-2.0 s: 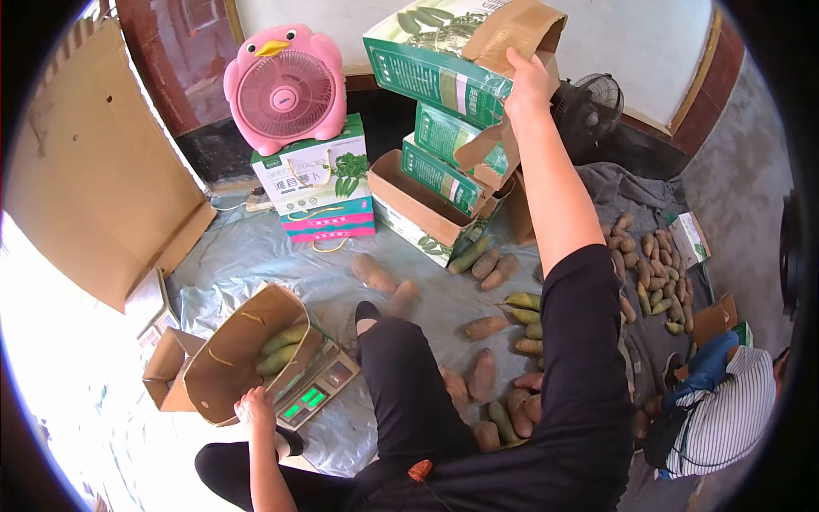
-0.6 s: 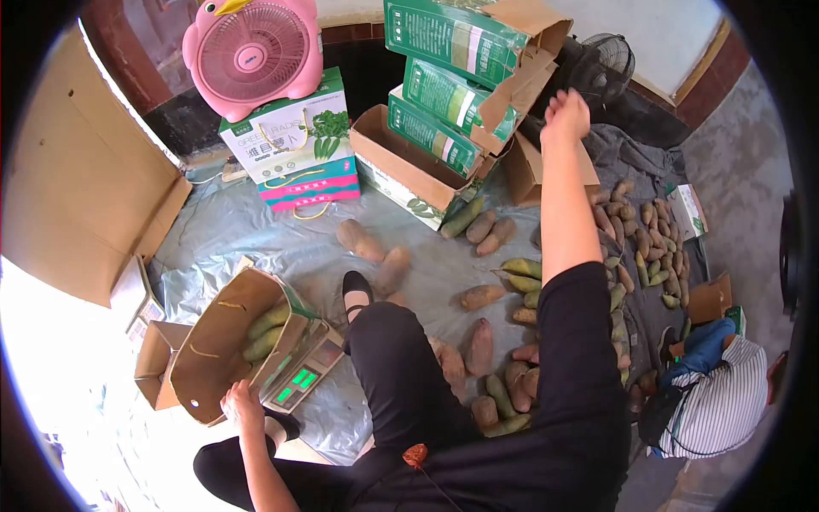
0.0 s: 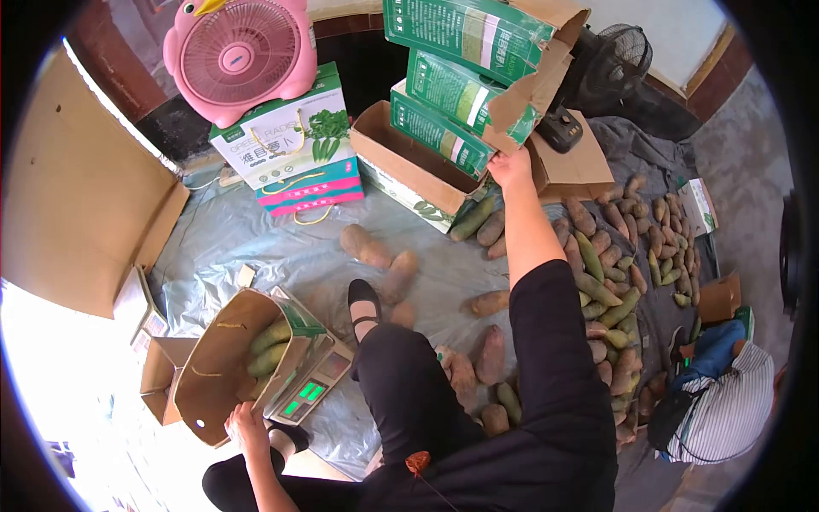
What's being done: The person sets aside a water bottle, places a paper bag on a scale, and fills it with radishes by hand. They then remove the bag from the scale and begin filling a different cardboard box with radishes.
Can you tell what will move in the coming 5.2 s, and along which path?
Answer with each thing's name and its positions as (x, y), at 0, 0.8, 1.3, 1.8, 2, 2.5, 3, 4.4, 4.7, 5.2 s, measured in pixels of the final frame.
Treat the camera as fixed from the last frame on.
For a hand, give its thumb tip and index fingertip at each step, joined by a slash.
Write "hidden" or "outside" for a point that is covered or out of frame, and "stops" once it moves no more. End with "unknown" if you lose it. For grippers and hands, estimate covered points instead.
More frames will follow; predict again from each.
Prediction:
green printed carton: (471, 97) (464, 110) (450, 111) (448, 110) (447, 130) hidden hidden hidden hidden hidden
brown and green paper bag with rope handles: (246, 362) (248, 362) (248, 363) (248, 367) (254, 371) (244, 369) (243, 367) (245, 370) (239, 373) (230, 393)
green radish: hidden hidden hidden hidden hidden (611, 342) (614, 342) (591, 318) (467, 266) (232, 375)
right hand: (511, 135)/(500, 130) (500, 144)/(496, 138) (493, 135)/(485, 133) (511, 154)/(506, 152) (525, 208)/(522, 204) (509, 406)/(508, 405) (580, 363)/(580, 358) (625, 298)/(619, 291) (525, 287)/(504, 269) (179, 374)/(176, 374)

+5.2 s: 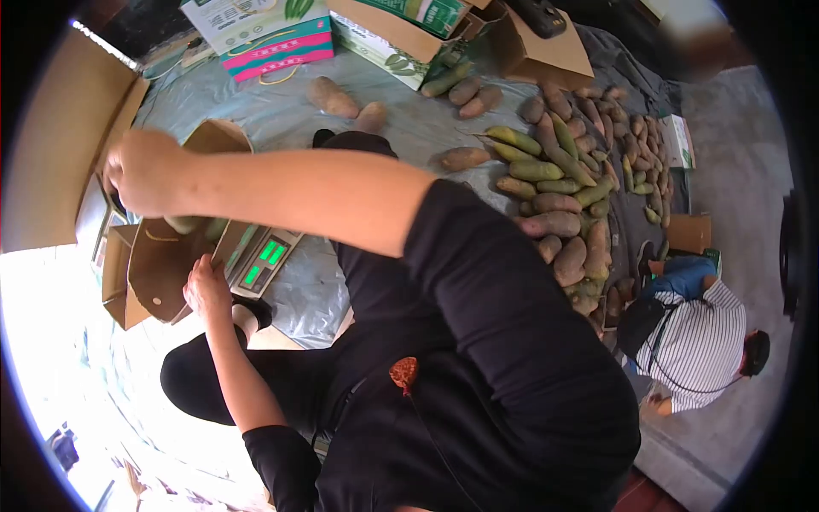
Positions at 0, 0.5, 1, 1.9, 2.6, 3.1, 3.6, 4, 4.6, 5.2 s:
brown and green paper bag with rope handles: (182, 243) (203, 218) (210, 211) (211, 208) (212, 210) (210, 215) (208, 216) (210, 216) (211, 216) (214, 210)
green radish: (186, 223) (226, 231) stops
brownish green radish: (572, 168) (572, 168) (572, 168) (572, 168) (572, 168) (572, 168) (572, 168) (572, 168) (524, 144) (541, 166)
long green radish: (512, 154) hidden hidden (515, 156) (514, 163) (499, 219) (498, 243) (495, 251) stops
yellowish green radish: (514, 138) (514, 138) (514, 136) (515, 139) (496, 154) (482, 227) (476, 247) (468, 246) stops
right hand: (121, 183)/(119, 191) (307, 81)/(301, 72) (490, 136)/(493, 139) (471, 136)/(475, 133) (505, 171)/(503, 176) (490, 245)/(491, 250) (469, 275)/(474, 282) (491, 192)/(492, 192) (525, 153)/(534, 130) (519, 159)/(523, 144)

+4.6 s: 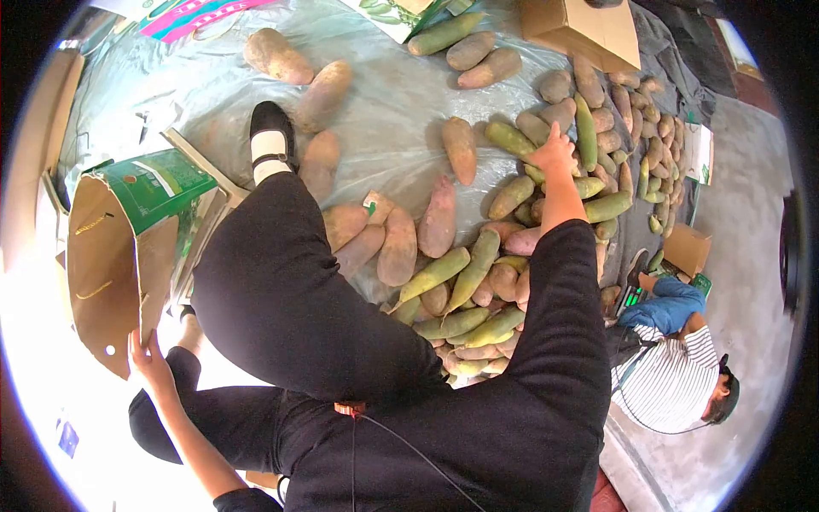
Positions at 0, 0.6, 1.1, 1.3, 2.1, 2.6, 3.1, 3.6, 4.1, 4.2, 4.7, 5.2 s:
brown and green paper bag with rope handles: (131, 262) (131, 262) (124, 259) (120, 260) (120, 255) (130, 262) (129, 266) (124, 260) (122, 259) (123, 259) (127, 213) (124, 265)
brownish green radish: (536, 131) (549, 166) (466, 109) (391, 55) (114, 291) (139, 297) stops
long green radish: (475, 266) (475, 266) (475, 266) (475, 266) (475, 266) (475, 266) (474, 269) (473, 268) (503, 170) (504, 149) (100, 236) (131, 220)
right hand: (537, 154)/(556, 124) (528, 162)/(539, 142) (454, 140)/(476, 102) (378, 103)/(398, 37) (84, 347)/(68, 319) (413, 98)/(429, 77) (489, 244)/(503, 235) (476, 251)/(493, 237) (487, 225)/(518, 188) (461, 229)/(509, 169) (83, 438)/(62, 430) (139, 358)/(99, 320)

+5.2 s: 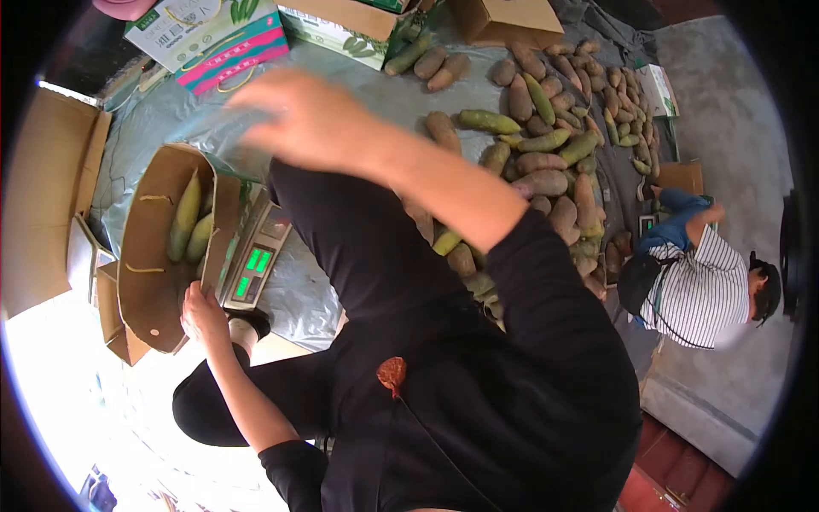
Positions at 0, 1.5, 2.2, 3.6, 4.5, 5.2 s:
yellowish green radish: (447, 242) (468, 214) (232, 62) (191, 258) stops
left hand: (208, 290)/(202, 288) (172, 339)/(154, 322) stops
right hand: (253, 144)/(242, 111) (456, 219)/(471, 206) (187, 142)/(162, 69) (468, 206)/(470, 203) (441, 203)/(441, 199) (432, 195)/(433, 193)

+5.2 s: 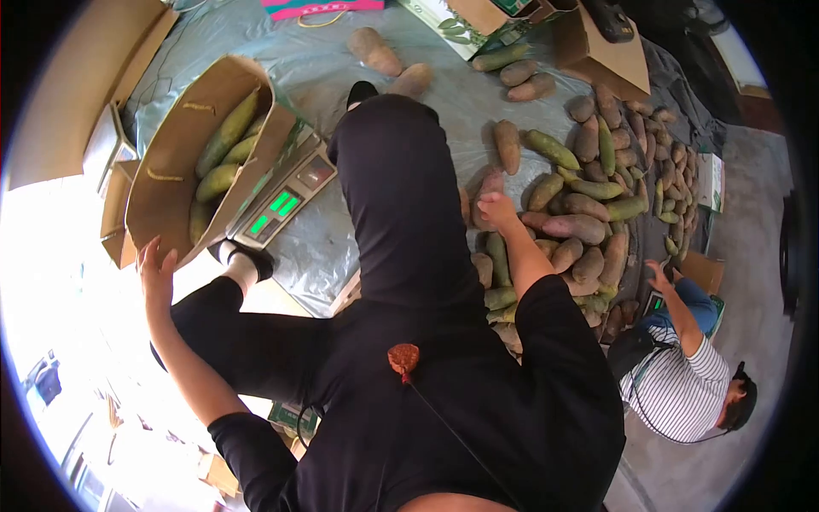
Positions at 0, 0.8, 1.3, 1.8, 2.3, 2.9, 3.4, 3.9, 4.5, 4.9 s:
thick green radish: (552, 150) (555, 147) (562, 154) (551, 159) (550, 156) (536, 159) (520, 153) (345, 20) (224, 112) (224, 112)
left hand: (170, 253)/(157, 238) (161, 240)/(150, 228) (154, 240)/(146, 228) (154, 238)/(145, 226) unknown
right hand: (478, 201)/(480, 199) (526, 149)/(531, 139) (536, 141)/(533, 125) (533, 175)/(539, 168) (534, 157)/(553, 170) (522, 165)/(526, 173) (527, 166)/(521, 171) (391, 32)/(375, 20) (238, 52)/(243, 47) (260, 44)/(267, 40)

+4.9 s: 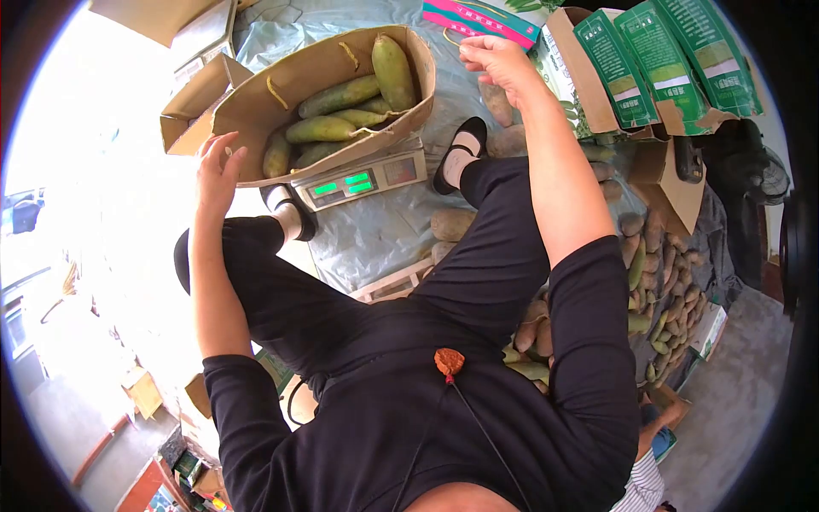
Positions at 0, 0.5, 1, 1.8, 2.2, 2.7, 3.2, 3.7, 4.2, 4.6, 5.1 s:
brown and green paper bag with rope handles: (322, 108) (322, 108) (322, 108) (325, 105) (329, 109) (332, 111) (335, 112) (322, 106) (216, 155) (204, 277) (235, 329)
thick green radish: (393, 73) (393, 73) (387, 85) (374, 101) stops
left hand: (241, 152)/(234, 135) (272, 134)/(275, 108) (358, 68)/(380, 50) (309, 128)/(319, 108) (228, 115)/(228, 99) (218, 150)/(221, 154) (223, 141)/(237, 151) (205, 140)/(212, 158) (119, 233)/(133, 228) (147, 327)/(161, 329) (190, 353)/(181, 361)
right hand: (461, 47)/(460, 46) (437, 56)/(439, 54) (446, 55)/(449, 49) (435, 51)/(439, 48) (430, 61)/(438, 62) (419, 65)/(431, 71) (410, 62)/(426, 75) (385, 38)/(401, 56) (208, 98)/(239, 105) (156, 280)/(181, 260) (206, 312)/(211, 299)

